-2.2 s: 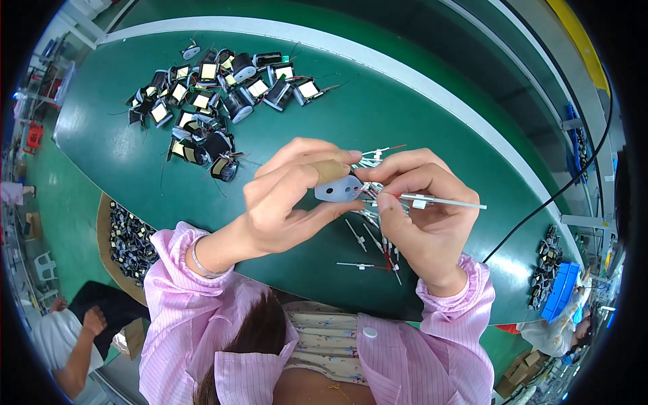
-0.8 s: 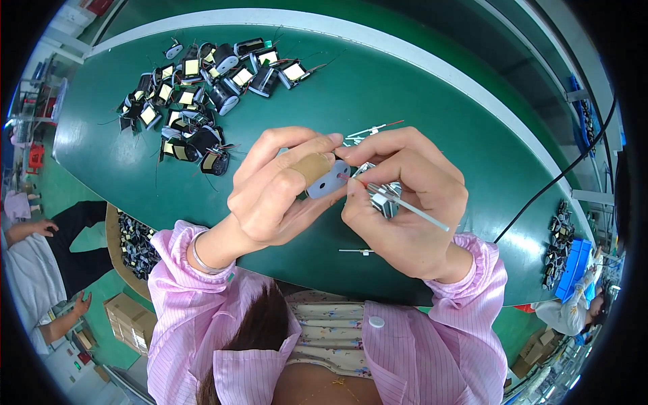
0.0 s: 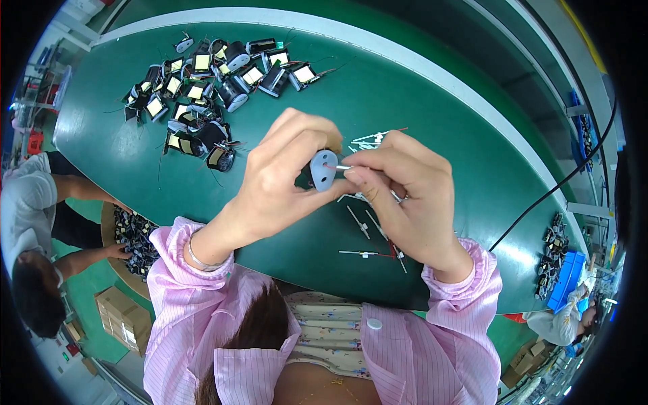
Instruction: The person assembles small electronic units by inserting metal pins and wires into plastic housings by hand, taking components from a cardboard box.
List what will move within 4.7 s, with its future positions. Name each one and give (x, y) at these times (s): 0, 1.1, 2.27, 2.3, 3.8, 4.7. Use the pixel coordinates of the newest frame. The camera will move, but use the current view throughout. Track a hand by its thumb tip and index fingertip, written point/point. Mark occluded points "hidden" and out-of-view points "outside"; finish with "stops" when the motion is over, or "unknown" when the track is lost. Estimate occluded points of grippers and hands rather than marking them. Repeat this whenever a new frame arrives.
black housing with grey cap: (322, 170) (326, 181) (433, 55) stops
black housing with grey cap: (232, 94) (232, 94) (267, 101) (266, 99) (299, 156) (305, 158)
metal pin with white clip and red wire: hidden hidden hidden hidden (391, 141) (402, 156)
left hand: (345, 177)/(335, 146) (332, 197)/(335, 174) (257, 86)/(272, 63) (249, 81)/(276, 65) (328, 169)/(331, 163) (334, 173)/(337, 165)
right hand: (356, 174)/(356, 162) (366, 184)/(366, 180) (386, 130)/(381, 126) (386, 128)/(382, 124) (343, 173)/(341, 148) (355, 171)/(355, 163)

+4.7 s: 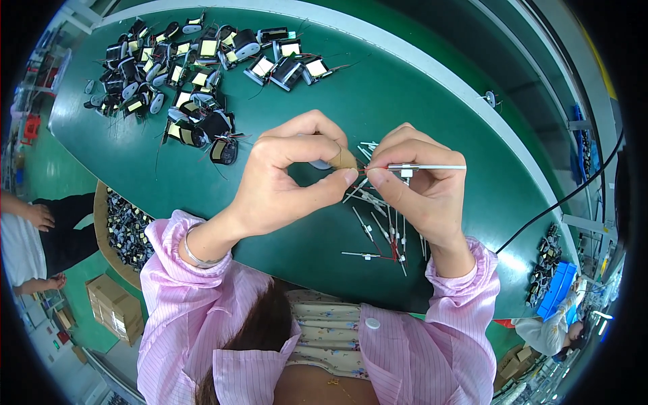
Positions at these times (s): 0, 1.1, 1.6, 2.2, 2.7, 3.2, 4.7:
black housing with grey cap: (320, 162) (346, 182) (349, 183) (347, 185) (346, 184) (346, 185) (336, 165)
metal pin with white clip and red wire: (420, 167) (429, 208) (431, 215) (428, 215) (423, 218) (419, 219) (374, 163)
left hand: (349, 179)/(353, 171) (368, 187)/(354, 158) (364, 185)/(357, 157) (363, 191)/(357, 157) (361, 188)/(356, 159) (362, 190)/(358, 159) (348, 180)/(355, 155)
right hand: (371, 178)/(372, 171) (377, 192)/(389, 183) (386, 196)/(387, 187) (381, 191)/(392, 186) (379, 193)/(391, 189) (378, 195)/(381, 188) (377, 169)/(377, 162)

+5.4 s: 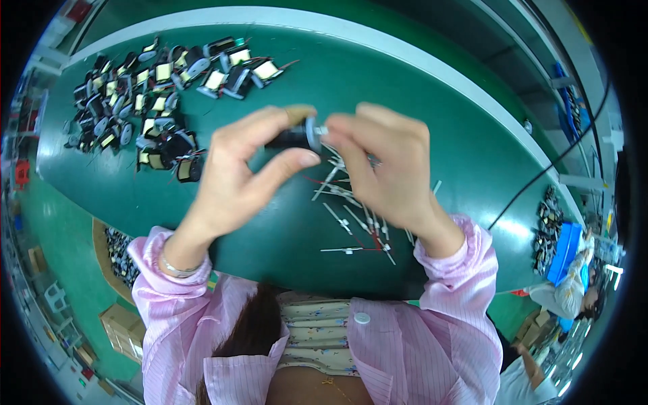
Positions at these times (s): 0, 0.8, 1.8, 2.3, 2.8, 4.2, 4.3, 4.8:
black housing with grey cap: (297, 136) (493, 70) stops
black housing with grey cap: (237, 58) hidden (279, 136) (233, 135) (234, 164) (249, 148) (257, 153) (274, 173)
metal pin with white clip and red wire: (326, 131) (495, 82) stops
metal pin with white clip and red wire: hidden hidden (298, 191) (318, 131) (307, 148) (386, 109) (393, 113) (408, 169)
left hand: (313, 158)/(309, 116) (252, 85)/(267, 67) (266, 143)/(283, 111) (253, 126)/(268, 124) (287, 162)/(291, 163) (285, 161)/(285, 111) (291, 171)/(283, 105) (302, 193)/(306, 143)
right hand: (336, 131)/(338, 127) (364, 139)/(362, 132) (286, 212)/(285, 200) (311, 142)/(305, 131) (303, 162)/(297, 147) (339, 137)/(331, 124) (343, 138)/(335, 122) (348, 170)/(353, 164)

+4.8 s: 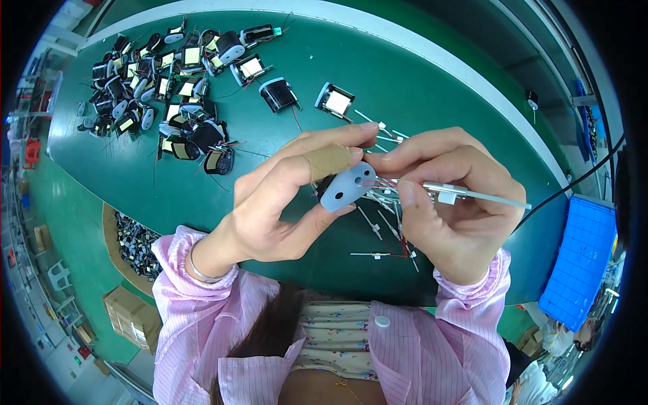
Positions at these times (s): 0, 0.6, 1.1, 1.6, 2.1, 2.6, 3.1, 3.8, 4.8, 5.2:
black housing with grey cap: (344, 187) (345, 186) (346, 179) (322, 172) (323, 177) (333, 139) outside stops
black housing with grey cap: (335, 100) (335, 100) (335, 100) (335, 100) (335, 100) (335, 100) (341, 88) (319, 120) (314, 145) (336, 146)
metal pin with white clip and red wire: (471, 194) (454, 213) (418, 222) (380, 167) (371, 183) (372, 135) (423, 103) (504, 55) stops
metal pin with white clip and red wire: (377, 124) (377, 124) (377, 124) (377, 124) (377, 124) (371, 121) (369, 119) (384, 115) (435, 118) (453, 120)
left hand: (345, 200)/(361, 151) (351, 199)/(356, 156) (349, 197)/(358, 153) (345, 207)/(352, 152) (342, 201)/(346, 168) (351, 161)/(345, 123) (329, 97)/(316, 88) (358, 168)/(355, 158) (343, 170)/(350, 139) (345, 165)/(338, 104)
right hand: (405, 185)/(410, 179) (398, 197)/(399, 183) (379, 192)/(382, 172) (385, 175)/(383, 162) (370, 190)/(377, 174) (386, 147)/(379, 140) (373, 118)/(377, 107) (383, 126)/(385, 122) (381, 152)/(386, 135) (407, 139)/(398, 135)

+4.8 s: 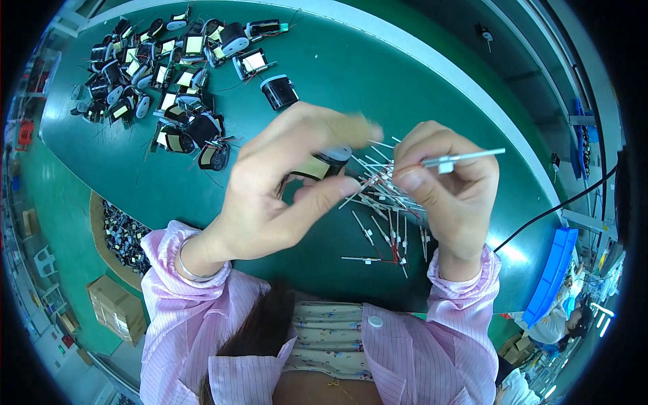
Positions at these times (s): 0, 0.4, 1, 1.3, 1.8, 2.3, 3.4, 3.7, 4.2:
black housing with grey cap: (322, 164) (347, 168) (348, 185) (349, 187) (348, 189) (349, 190) (338, 182) (351, 184) (425, 31)
metal pin with white clip and red wire: (459, 159) (477, 167) (463, 230) (450, 238) (445, 243) (428, 252) (380, 182) (377, 189) (412, 34)
left hand: (348, 192)/(360, 160) (351, 185)/(353, 122) (362, 195)/(365, 140) (361, 194)/(365, 138) (360, 196)/(360, 137) (360, 198)/(358, 138) (350, 209)/(350, 169) (352, 204)/(352, 161) (298, 96)/(279, 79)
right hand: (391, 180)/(400, 163) (421, 171)/(413, 164) (394, 205)/(406, 199) (385, 208)/(400, 200) (386, 211)/(398, 202) (378, 212)/(387, 202) (378, 203)/(381, 196) (380, 198)/(384, 191) (396, 143)/(394, 130)

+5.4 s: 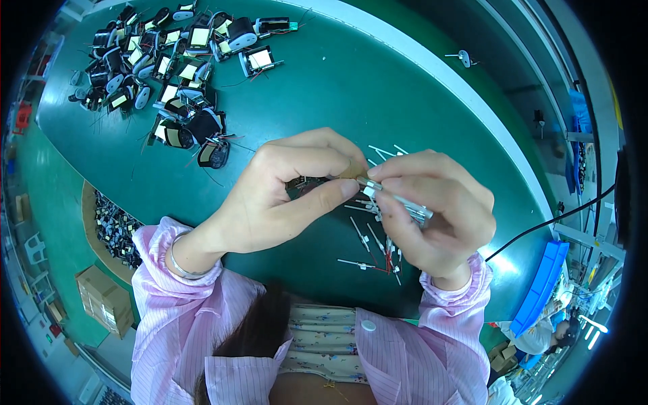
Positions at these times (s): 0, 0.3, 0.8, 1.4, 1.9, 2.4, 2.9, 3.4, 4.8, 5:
black housing with grey cap: (307, 185) (305, 184) (323, 169) (347, 207) (346, 211) (348, 210) (349, 212) (348, 210) (353, 201) (349, 166)
metal pin with white clip and red wire: (395, 198) (430, 169) (434, 182) (489, 233) (482, 261) (480, 261) (484, 252) (459, 264) (378, 200) (378, 169)
left hand: (347, 191)/(359, 186) (339, 199)/(346, 201) (340, 199)/(345, 195) (352, 209)/(340, 81) (350, 202)/(350, 88) (353, 210)/(348, 85) (353, 213)/(350, 85) (355, 215)/(347, 96) (354, 223)/(356, 183) (342, 197)/(361, 140)
right hand: (377, 193)/(391, 186) (417, 191)/(425, 143) (370, 199)/(370, 193) (410, 215)/(416, 206) (398, 232)/(415, 219) (398, 227)/(417, 215) (400, 223)/(419, 211) (382, 224)/(404, 211) (375, 217)/(378, 205) (387, 177)/(386, 170)

